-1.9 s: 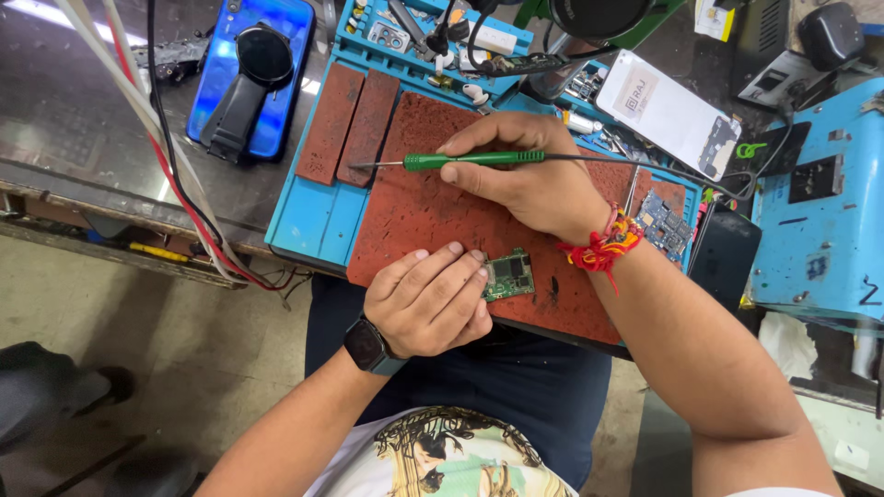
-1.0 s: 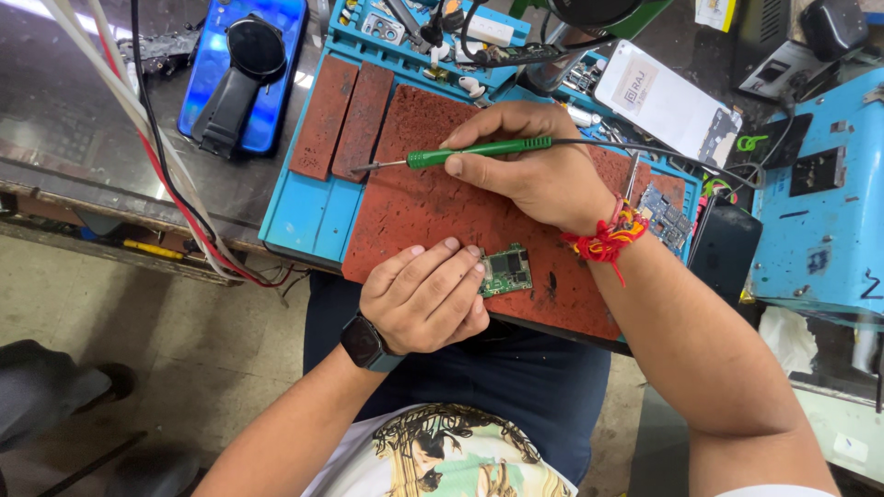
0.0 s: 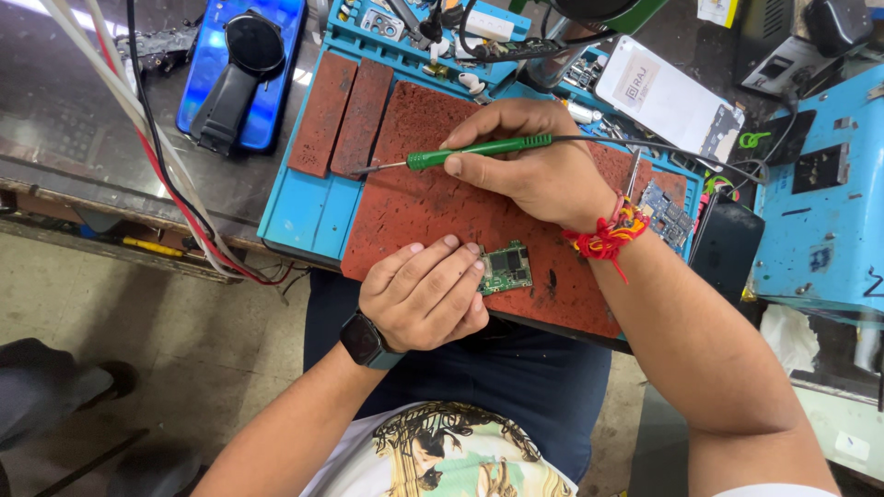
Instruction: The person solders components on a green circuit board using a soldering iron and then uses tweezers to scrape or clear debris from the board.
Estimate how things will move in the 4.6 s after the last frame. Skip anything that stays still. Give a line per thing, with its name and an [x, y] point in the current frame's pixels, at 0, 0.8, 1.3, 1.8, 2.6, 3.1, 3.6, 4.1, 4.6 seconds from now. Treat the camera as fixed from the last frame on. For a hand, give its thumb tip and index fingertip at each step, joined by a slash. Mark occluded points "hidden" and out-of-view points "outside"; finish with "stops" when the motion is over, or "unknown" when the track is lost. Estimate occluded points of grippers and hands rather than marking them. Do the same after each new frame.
green-handled soldering iron: [453, 153] [449, 157] [449, 159] [447, 160] [590, 147] [643, 313] [635, 316] [624, 327] [616, 336]
right hand: [453, 165]/[453, 150] [448, 170]/[448, 151] [448, 168]/[447, 152] [449, 170]/[448, 154] [583, 154]/[590, 134] [617, 311]/[639, 309] [603, 311]/[627, 307] [593, 326]/[617, 322] [582, 332]/[614, 322]

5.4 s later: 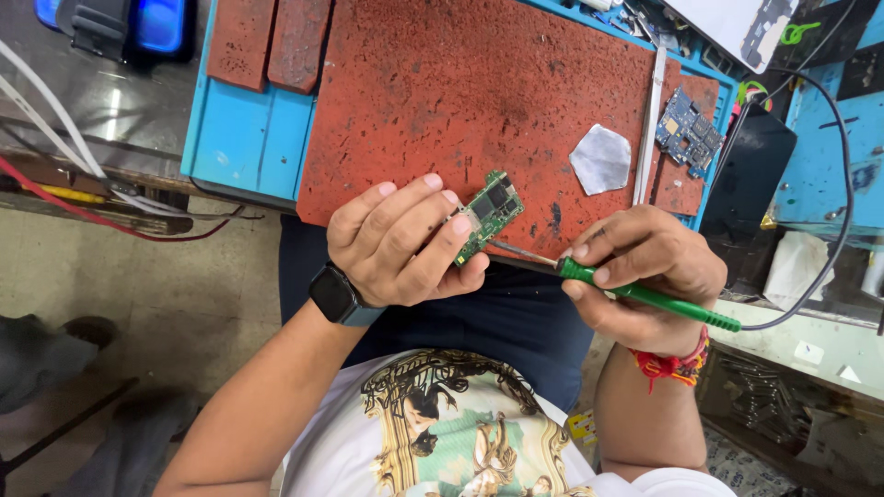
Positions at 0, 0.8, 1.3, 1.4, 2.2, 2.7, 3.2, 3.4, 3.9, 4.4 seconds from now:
green-handled soldering iron: [613, 284] [605, 289] [601, 290] [600, 289] [601, 288] [601, 287] [611, 276] [618, 273] [616, 256] [620, 249]
left hand: [474, 249]/[463, 218] [477, 256]/[458, 221] [477, 255]/[458, 222] [478, 255]/[459, 222] [478, 254]/[458, 221] [477, 253]/[459, 220] [479, 243]/[463, 207] [477, 240]/[463, 203] [475, 237]/[462, 203] [427, 214]/[440, 186]
right hand: [569, 277]/[606, 277] [558, 280]/[600, 278] [552, 280]/[595, 279] [554, 280]/[595, 279] [555, 276]/[597, 276] [555, 277]/[597, 277] [567, 263]/[606, 266] [571, 262]/[612, 264] [574, 247]/[609, 248] [580, 236]/[617, 239]

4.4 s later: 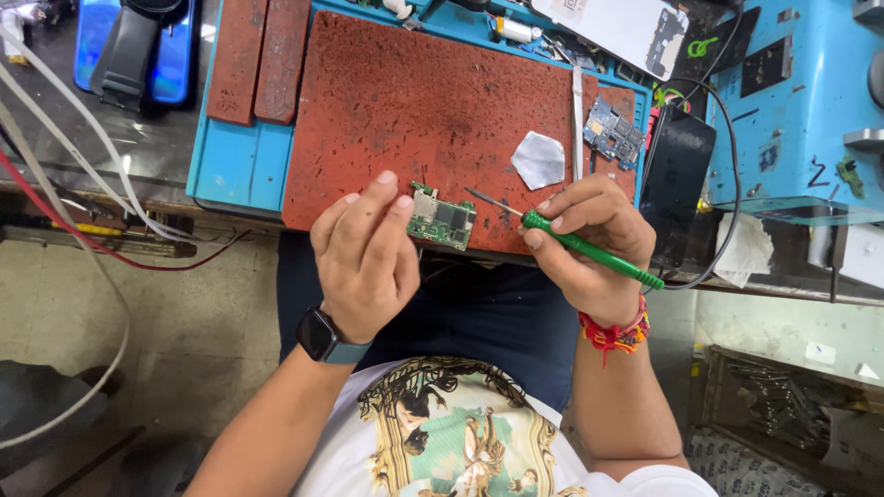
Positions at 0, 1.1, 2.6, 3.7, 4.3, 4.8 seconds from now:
green-handled soldering iron: [564, 237] [551, 248] [548, 239] [548, 240] [548, 240] [548, 253]
left hand: [398, 222]/[403, 195] [411, 253]/[413, 172] stops
right hand: [531, 231]/[558, 228] [519, 248]/[541, 241] [515, 241]/[540, 231] [515, 239]/[542, 231] [516, 240]/[540, 233] [518, 248]/[539, 240]

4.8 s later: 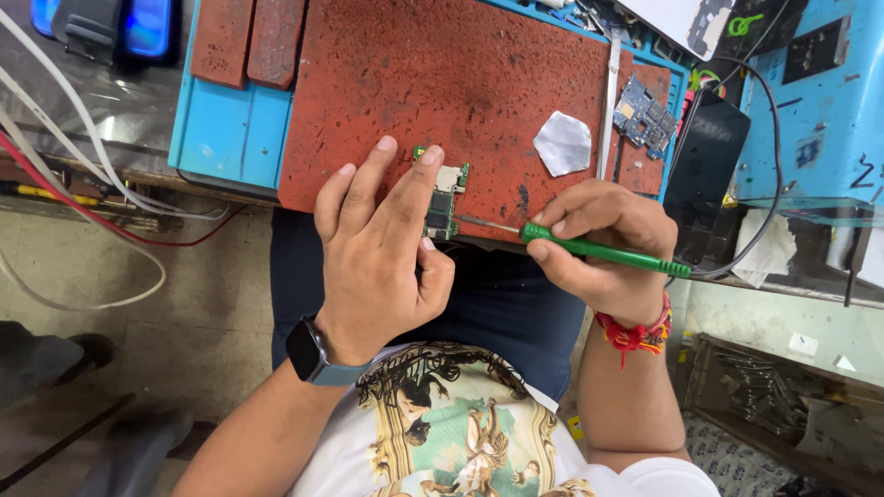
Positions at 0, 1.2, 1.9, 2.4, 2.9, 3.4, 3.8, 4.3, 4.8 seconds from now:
left hand: [422, 239]/[425, 149] [423, 237]/[426, 151] [428, 234]/[423, 152] [453, 229]/[431, 160] [455, 230]/[442, 177] stops

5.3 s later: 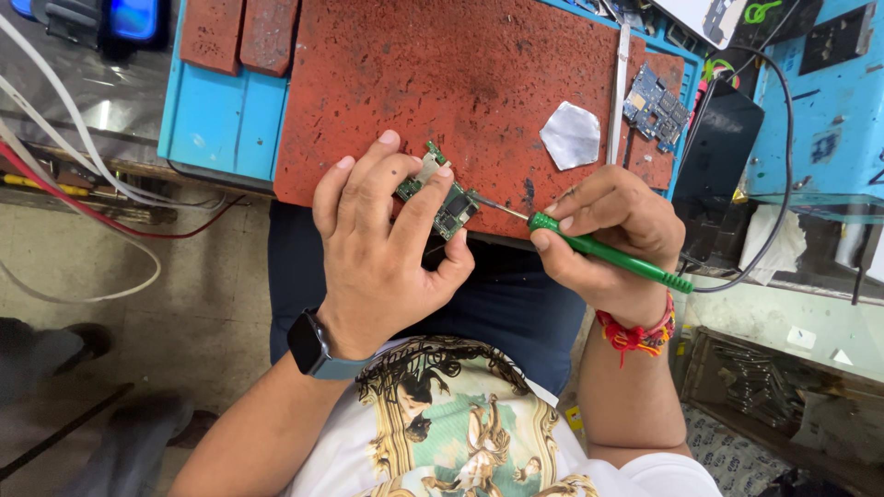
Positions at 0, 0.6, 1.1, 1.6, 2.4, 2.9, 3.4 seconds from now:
green-handled soldering iron: [579, 242] [580, 242] [583, 245] [583, 245] [601, 250] [596, 252] [592, 240]
left hand: [457, 226]/[444, 171] [457, 225]/[444, 170] [456, 225]/[444, 170] [454, 225]/[443, 170] [449, 222]/[437, 160] [449, 222]/[434, 172] [435, 228]/[415, 146]
right hand: [537, 229]/[573, 230] [539, 229]/[574, 231] [540, 229]/[575, 233] [543, 231]/[575, 233] [558, 234]/[589, 237] [554, 236]/[586, 242] [558, 232]/[592, 228]

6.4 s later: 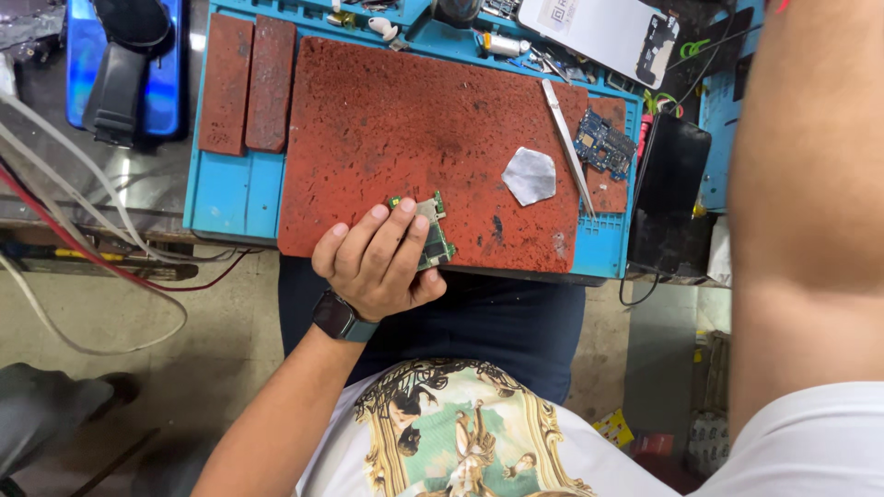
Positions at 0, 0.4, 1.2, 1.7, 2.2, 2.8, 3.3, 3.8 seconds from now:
small green circuit board: [428, 232] [431, 231] [438, 231] [461, 241] stops
metal tweezers: [568, 145] [568, 145] [645, 237] [580, 280] [569, 285] [546, 292] [543, 297] [548, 289]
left hand: [433, 267]/[422, 215] [437, 259]/[424, 213] [459, 266]/[436, 229] [490, 272]/[472, 232] [491, 266]/[477, 232] stops

